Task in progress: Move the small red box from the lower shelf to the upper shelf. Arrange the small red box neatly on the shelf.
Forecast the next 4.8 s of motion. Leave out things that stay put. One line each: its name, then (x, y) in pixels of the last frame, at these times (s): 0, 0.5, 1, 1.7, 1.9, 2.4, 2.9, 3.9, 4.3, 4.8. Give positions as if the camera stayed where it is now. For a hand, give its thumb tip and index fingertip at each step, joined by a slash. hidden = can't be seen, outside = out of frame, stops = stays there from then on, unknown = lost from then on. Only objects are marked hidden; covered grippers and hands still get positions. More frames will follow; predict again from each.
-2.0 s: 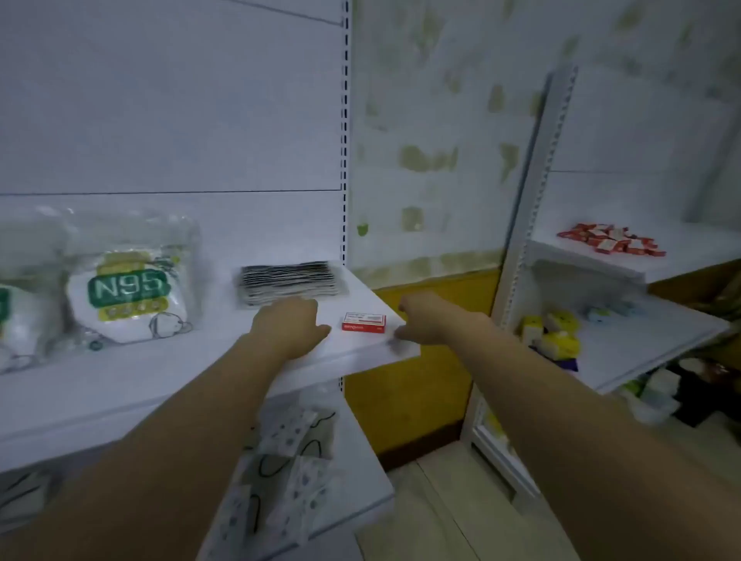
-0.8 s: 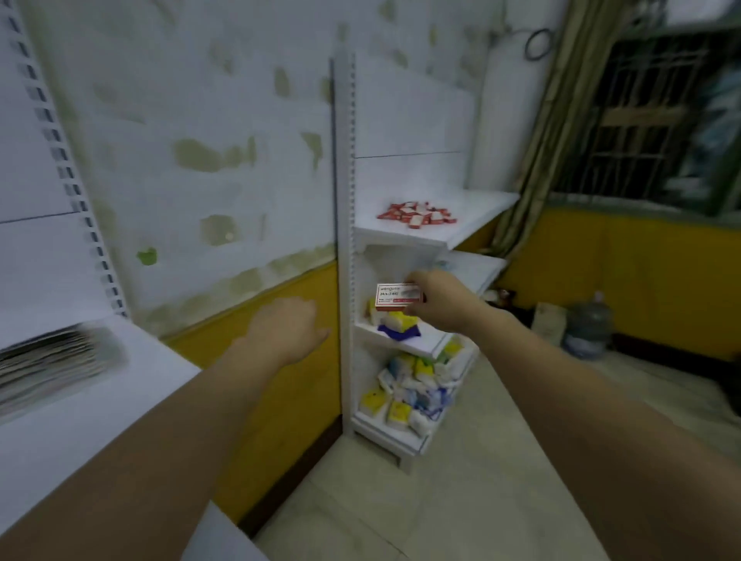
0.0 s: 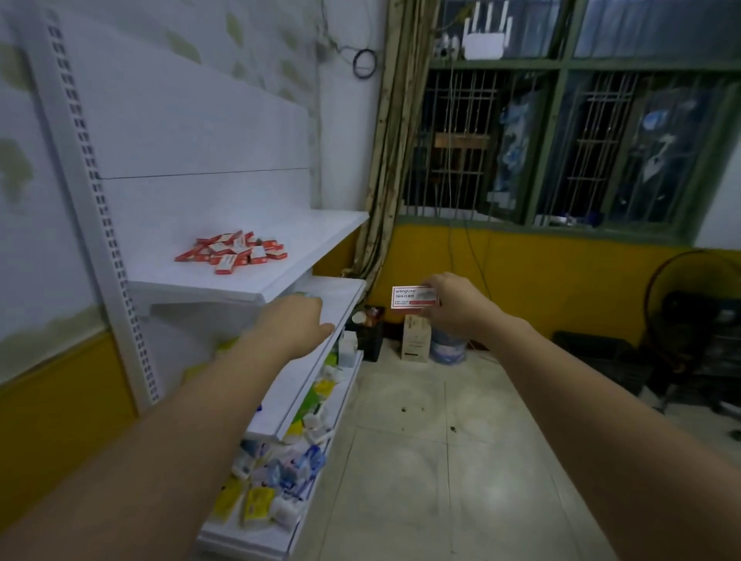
small red staple box with bordered label: (413, 297) (421, 255) (439, 236) (426, 212) (409, 207) (365, 197) (326, 200) (271, 205) (271, 207) (269, 212)
left hand: (333, 318)/(314, 306) (371, 261)/(361, 256) (404, 242)/(394, 241) (397, 216)/(389, 217) (382, 211)/(373, 210) (343, 204)/(333, 204) (314, 210)/(302, 211) (270, 211)/(263, 202) (270, 212)/(264, 201) (266, 205)/(261, 211)
right hand: (417, 309)/(416, 286) (425, 265)/(427, 247) (442, 243)/(443, 231) (428, 217)/(426, 210) (411, 212)/(408, 206) (366, 201)/(360, 196) (329, 202)/(320, 197) (275, 209)/(268, 200) (275, 211)/(267, 202) (271, 206)/(267, 214)

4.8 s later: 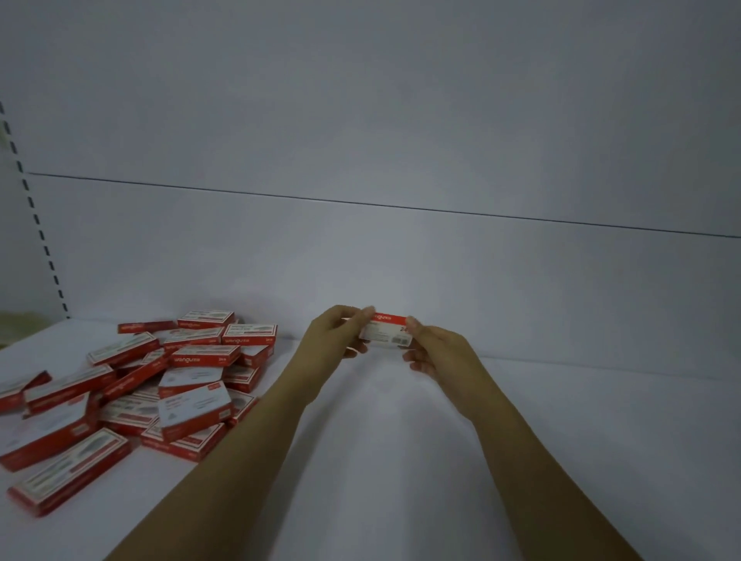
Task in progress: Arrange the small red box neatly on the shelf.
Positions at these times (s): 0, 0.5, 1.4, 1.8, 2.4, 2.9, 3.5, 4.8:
small red staple box with bordered label: (387, 330) (386, 332) (394, 325) (394, 329) (389, 308) (387, 341) (383, 333) (373, 346)
left hand: (369, 309)/(369, 319) (373, 320)/(376, 336) (386, 347)/(379, 310) (396, 344)/(388, 309) (381, 324)/(370, 287) (376, 314)/(375, 342) (375, 346)/(365, 311) (359, 350)/(358, 346)
right hand: (408, 319)/(398, 332) (405, 320)/(397, 335) (417, 350)/(418, 320) (407, 352)/(417, 323) (411, 323)/(419, 292) (413, 325)/(399, 348) (408, 351)/(413, 323) (390, 351)/(383, 341)

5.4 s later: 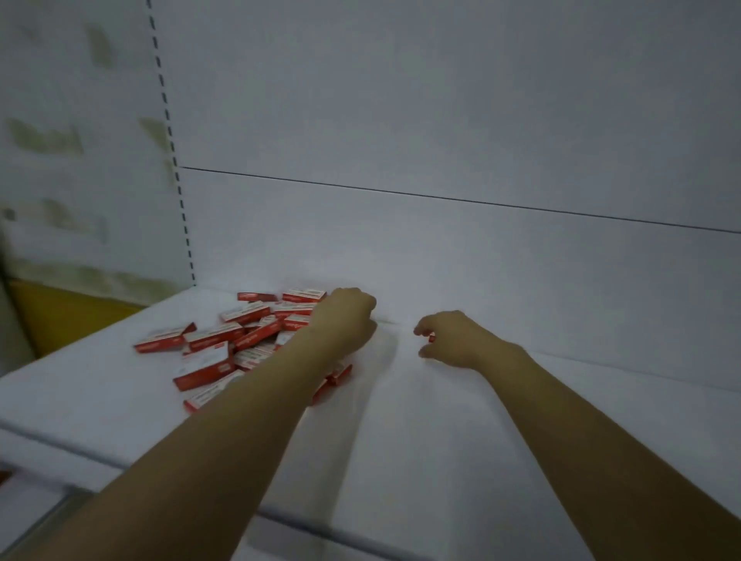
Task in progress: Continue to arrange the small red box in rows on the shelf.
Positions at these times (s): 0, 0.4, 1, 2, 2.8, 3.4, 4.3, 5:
small red box with white face: (305, 365) (305, 365) (315, 368) (521, 317) (589, 344) outside outside (671, 383)
left hand: (369, 315)/(365, 307) (262, 327)/(264, 321) (256, 340)/(253, 339) (505, 333)/(503, 294) (578, 301)/(557, 350) (734, 381)/(720, 341) outside (670, 398)/(641, 354)
right hand: (418, 348)/(413, 327) (324, 354)/(318, 335) (324, 388)/(320, 358) (529, 340)/(539, 300) (618, 314)/(589, 361) outside outside (679, 396)/(672, 357)

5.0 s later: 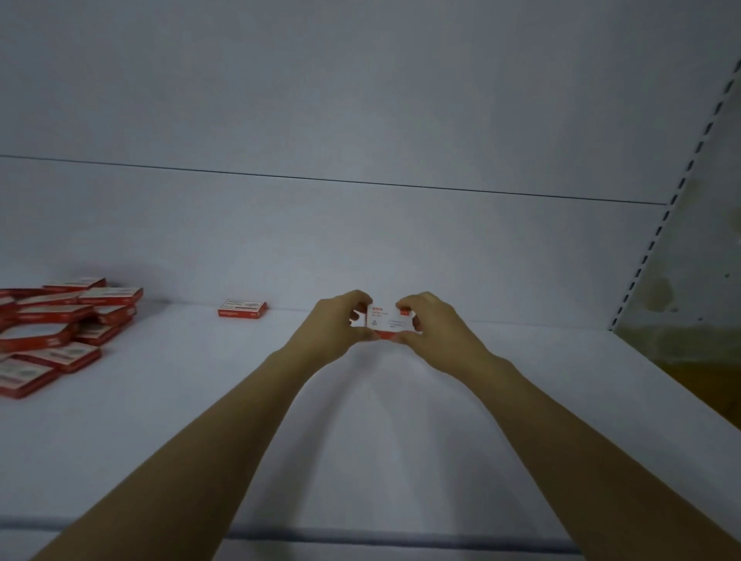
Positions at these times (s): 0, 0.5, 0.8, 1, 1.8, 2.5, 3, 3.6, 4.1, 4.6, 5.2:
small red box with white face: hidden hidden hidden hidden hidden outside outside (50, 300) (245, 332) (505, 500) outside
left hand: (381, 333)/(371, 299) (348, 325)/(335, 311) (343, 320)/(330, 309) (328, 320)/(313, 305) outside outside outside outside/(8, 275) (220, 351)/(238, 305) (475, 504)/(510, 447) (711, 456)/(723, 403)
right hand: (391, 330)/(395, 299) (394, 328)/(396, 312) (397, 320)/(396, 310) (388, 316)/(391, 301) (59, 370)/(52, 337) outside outside/(20, 306) (126, 323)/(152, 296) (330, 417)/(373, 381) outside outside

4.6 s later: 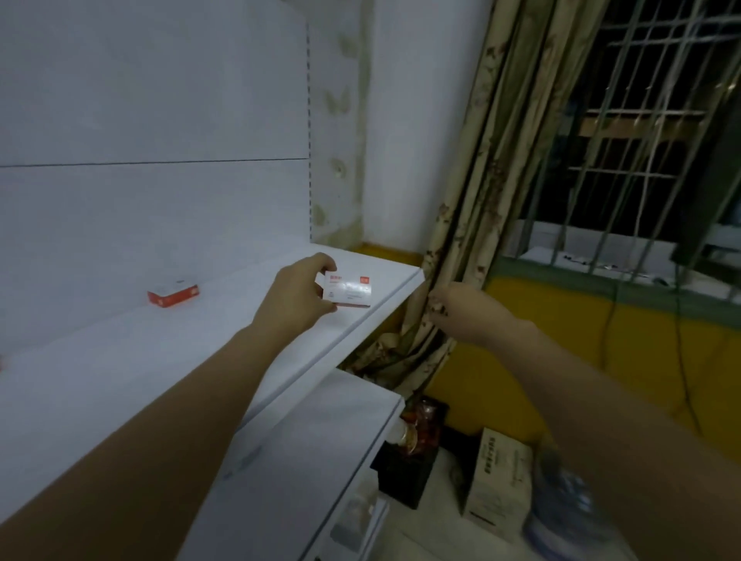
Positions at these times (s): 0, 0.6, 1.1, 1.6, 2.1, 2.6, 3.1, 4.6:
small red box with white face: (347, 289) (385, 242) (304, 229) (218, 239) (223, 246) (240, 245) (239, 244) (234, 241)
left hand: (336, 306)/(337, 273) (379, 254)/(374, 234) (291, 245)/(288, 223) (199, 262)/(189, 238) (201, 253)/(186, 258) (217, 248)/(210, 267) (224, 271)/(204, 252) (213, 263)/(197, 239)
right hand: (429, 311)/(430, 299) (436, 257)/(434, 250) (346, 243)/(342, 232) (245, 252)/(219, 212) (211, 246)/(199, 249) (226, 239)/(224, 250) (243, 260)/(221, 238) (237, 253)/(221, 232)

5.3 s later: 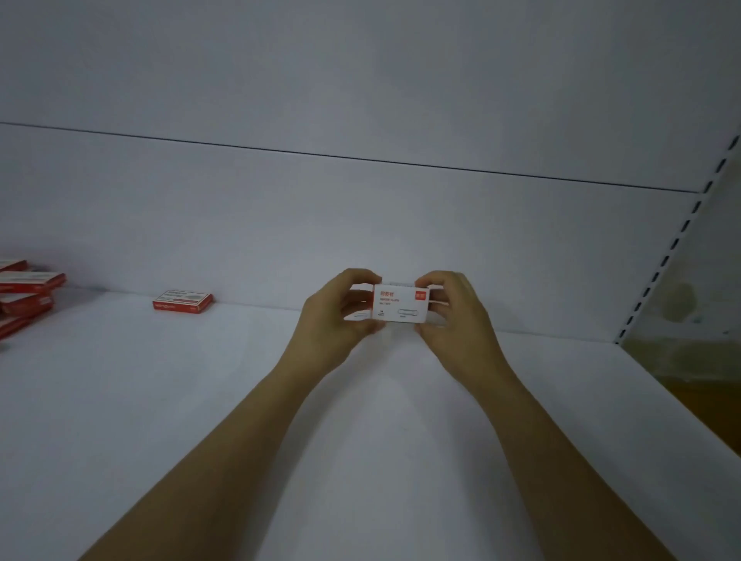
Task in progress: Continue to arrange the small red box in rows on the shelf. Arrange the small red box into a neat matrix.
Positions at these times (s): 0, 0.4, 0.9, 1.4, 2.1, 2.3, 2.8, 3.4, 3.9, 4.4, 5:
small red box with white face: (401, 303) (396, 288) (402, 299) (415, 325) (397, 322) (394, 321) (400, 323) stops
left hand: (385, 322)/(378, 285) (372, 307)/(370, 264) (382, 315)/(379, 282) (343, 319)/(334, 282) (334, 321)/(340, 305) (340, 320)/(342, 305) (147, 345)/(131, 311) outside outside outside outside
right hand: (410, 318)/(418, 289) (414, 308)/(415, 272) (415, 316)/(422, 272) (420, 333)/(428, 307) (402, 327)/(405, 312) (399, 324)/(401, 308) (254, 336)/(249, 301) outside outside outside/(33, 263) (39, 287)/(52, 269)

